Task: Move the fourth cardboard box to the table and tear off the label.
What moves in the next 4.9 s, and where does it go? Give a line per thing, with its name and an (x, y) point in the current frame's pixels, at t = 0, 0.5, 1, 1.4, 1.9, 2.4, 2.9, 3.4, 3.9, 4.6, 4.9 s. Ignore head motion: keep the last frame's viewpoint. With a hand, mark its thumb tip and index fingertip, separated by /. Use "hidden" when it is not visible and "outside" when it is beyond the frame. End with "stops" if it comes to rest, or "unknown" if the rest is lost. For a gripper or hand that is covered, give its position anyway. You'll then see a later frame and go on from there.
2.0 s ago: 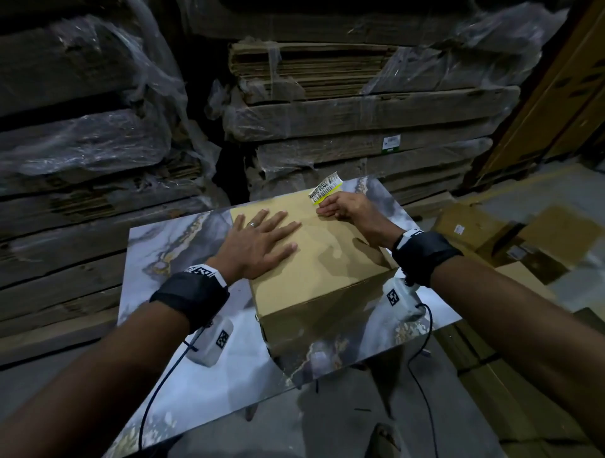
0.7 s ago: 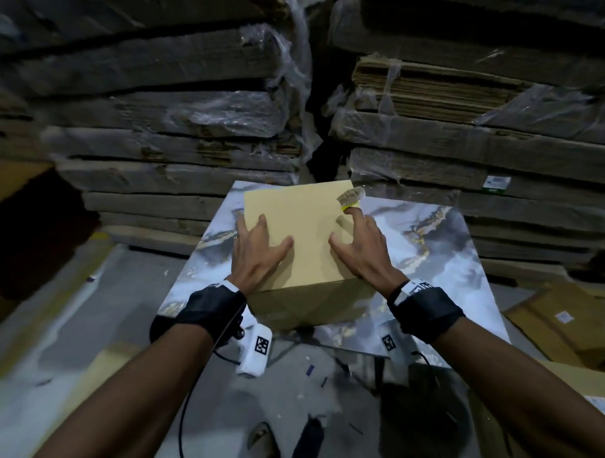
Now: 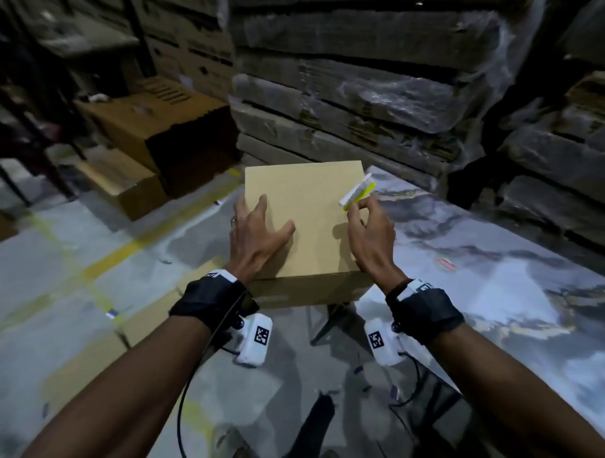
plain tan cardboard box: (305, 231) (204, 227) (181, 239) (193, 246) (195, 263) (197, 275) (196, 268) (195, 268) (198, 264) stops
white and yellow barcode label: (357, 192) (237, 183) (204, 200) (211, 212) (213, 232) (215, 244) (214, 237) (217, 235) (262, 251) (263, 257) (268, 258)
left hand: (292, 221)/(265, 199) (182, 218)/(158, 204) (161, 237)/(140, 228) (180, 244)/(159, 239) (189, 266)/(168, 257) (191, 277)/(171, 268) (190, 269)/(171, 262) (191, 271)/(172, 263) (222, 240)/(221, 231) (234, 242)/(236, 236) (236, 240)/(238, 236)
right hand: (354, 204)/(354, 214) (236, 195)/(237, 203) (205, 209)/(207, 215) (212, 219)/(214, 223) (213, 236)/(215, 241) (215, 250)/(216, 252) (215, 242)/(216, 245) (217, 241)/(216, 242) (258, 253)/(258, 261) (261, 257)/(267, 263) (265, 259)/(267, 268)

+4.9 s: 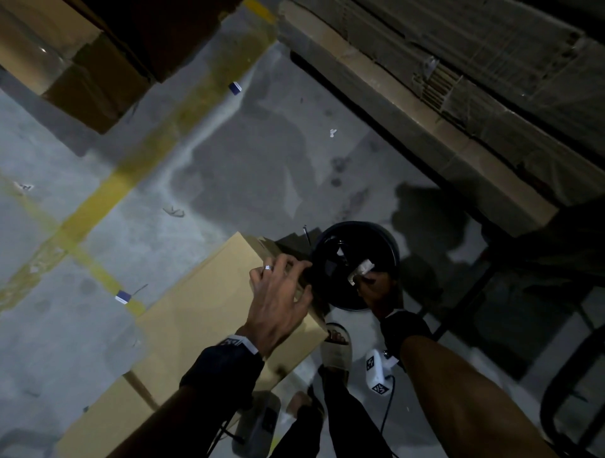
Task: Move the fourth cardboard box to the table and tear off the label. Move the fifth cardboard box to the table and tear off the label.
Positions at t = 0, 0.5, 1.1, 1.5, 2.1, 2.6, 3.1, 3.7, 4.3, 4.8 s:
left hand: (309, 288)/(309, 264) (308, 288)/(310, 268) (313, 303)/(314, 281) (307, 367)/(305, 326) outside outside outside unknown
right hand: (356, 277)/(361, 294) (359, 279)/(358, 284) (352, 296)/(353, 288) (348, 334)/(350, 326) outside outside outside unknown

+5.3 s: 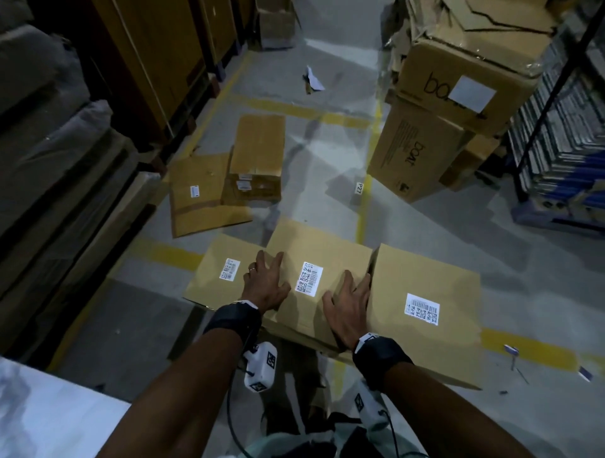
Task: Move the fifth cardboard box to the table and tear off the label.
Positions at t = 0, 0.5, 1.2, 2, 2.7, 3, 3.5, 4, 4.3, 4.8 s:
tan cardboard box: (314, 281) (302, 281) (196, 245) outside outside outside outside stops
white barcode label: (308, 279) (299, 279) (179, 261) outside outside outside outside outside outside outside
left hand: (286, 284)/(278, 253) (275, 287)/(267, 259) (152, 287)/(115, 257) outside outside outside outside outside outside outside
right hand: (329, 293)/(347, 276) (321, 291)/(335, 273) (214, 265)/(223, 231) outside outside outside outside outside outside outside

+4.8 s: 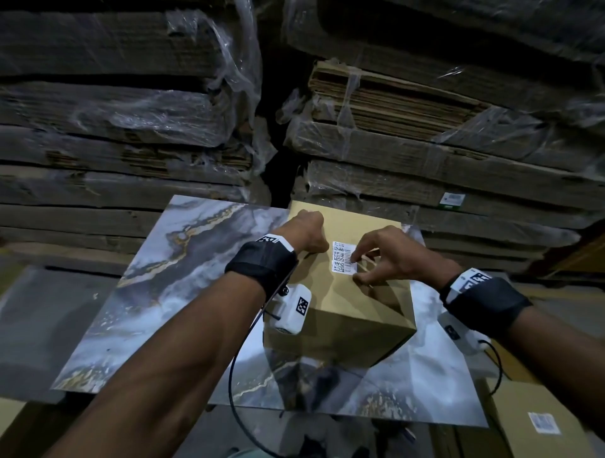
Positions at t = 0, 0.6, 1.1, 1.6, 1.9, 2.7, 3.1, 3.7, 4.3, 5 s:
left hand: (315, 239)/(314, 227) (315, 242)/(315, 226) (321, 242)/(317, 229) (318, 239)/(315, 227) (319, 240)/(316, 229) (325, 248)/(314, 231) (319, 239)/(313, 233) (316, 245)/(311, 233) stops
right hand: (356, 277)/(351, 263) (346, 252)/(335, 237) (346, 257)/(326, 240) (348, 255)/(318, 225) (349, 250)/(325, 236) (342, 246)/(324, 232) (336, 242)/(335, 241) (347, 243)/(340, 238) (342, 241)/(345, 243) (349, 248)/(343, 242)

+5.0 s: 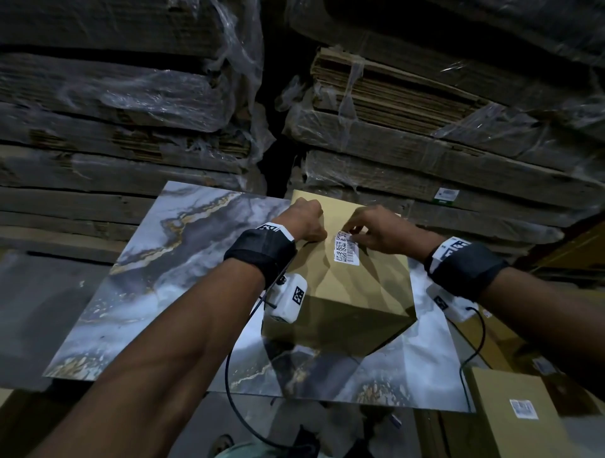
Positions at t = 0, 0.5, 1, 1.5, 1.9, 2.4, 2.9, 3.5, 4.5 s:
right hand: (352, 239)/(345, 233) (351, 233)/(351, 232) (365, 219)/(352, 209) (358, 236)/(361, 238) (358, 234)/(358, 235) (346, 239)/(334, 225) (342, 235)/(338, 235) (346, 233)/(341, 235) (340, 244)/(336, 244)

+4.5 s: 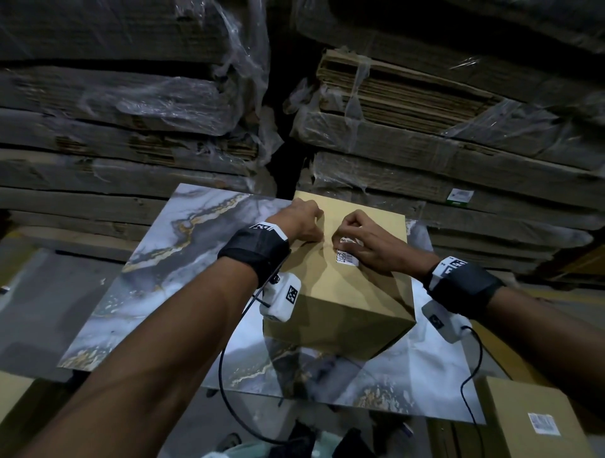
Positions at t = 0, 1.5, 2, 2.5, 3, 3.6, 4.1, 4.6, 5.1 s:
white barcode label: (347, 253) (347, 255) (349, 254) (343, 241) (346, 247) (346, 248) (344, 250) (347, 249) (350, 250)
left hand: (318, 231)/(317, 211) (320, 235)/(316, 220) (316, 235)/(313, 221) (316, 236)/(316, 219) (316, 234)/(314, 220) (319, 233)/(316, 219) (317, 235)/(313, 223) (318, 233)/(315, 216) (317, 234)/(314, 217)
right hand: (339, 245)/(335, 244) (337, 248)/(345, 256) (339, 244)/(345, 255) (341, 256)/(354, 264) (345, 253)/(353, 260) (343, 229)/(357, 255) (335, 241)/(350, 251) (344, 241)/(355, 254) (346, 242)/(355, 253)

